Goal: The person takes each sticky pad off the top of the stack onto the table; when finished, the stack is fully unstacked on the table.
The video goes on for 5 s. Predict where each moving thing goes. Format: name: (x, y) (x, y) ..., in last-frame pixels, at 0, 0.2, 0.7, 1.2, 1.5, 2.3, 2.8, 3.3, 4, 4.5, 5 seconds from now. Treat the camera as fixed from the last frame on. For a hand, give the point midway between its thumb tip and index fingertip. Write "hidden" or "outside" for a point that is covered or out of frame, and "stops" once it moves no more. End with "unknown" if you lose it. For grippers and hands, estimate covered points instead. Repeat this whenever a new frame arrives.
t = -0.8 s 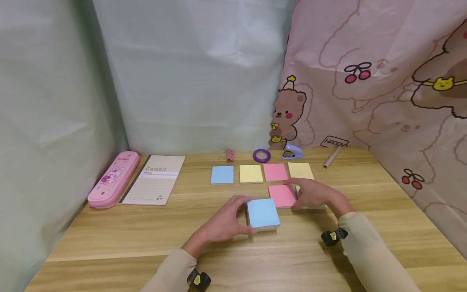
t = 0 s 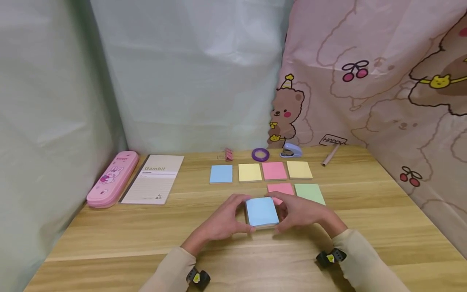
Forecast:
blue sticky pad: (261, 212) (261, 212) (261, 212) (261, 213) (258, 213) (251, 207) (246, 183) (250, 191) stops
left hand: (245, 214) (245, 214) (245, 215) (244, 216) (242, 216) (236, 209) (231, 185) (236, 193) (236, 194) (239, 199) (246, 216)

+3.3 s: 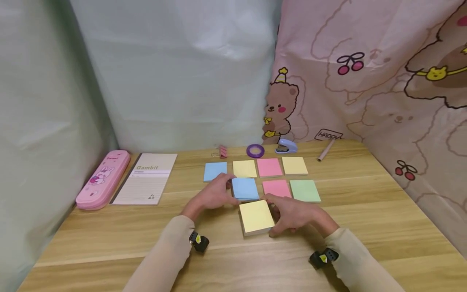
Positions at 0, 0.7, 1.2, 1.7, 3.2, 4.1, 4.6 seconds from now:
yellow sticky pad: (256, 216) (256, 216) (256, 216) (256, 216) (243, 214) (216, 194) (215, 194)
left hand: (230, 192) (230, 192) (234, 197) (240, 215) (228, 215) (201, 194) (201, 195)

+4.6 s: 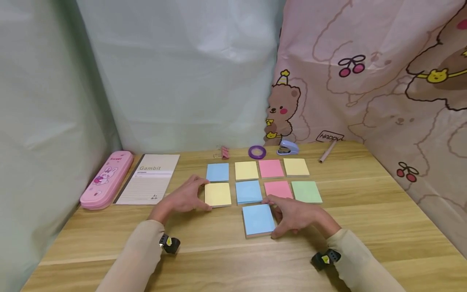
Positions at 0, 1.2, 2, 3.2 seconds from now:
blue sticky pad: (258, 219) (258, 219) (258, 219) (239, 221)
left hand: (203, 196) (237, 218) (242, 223) (225, 224)

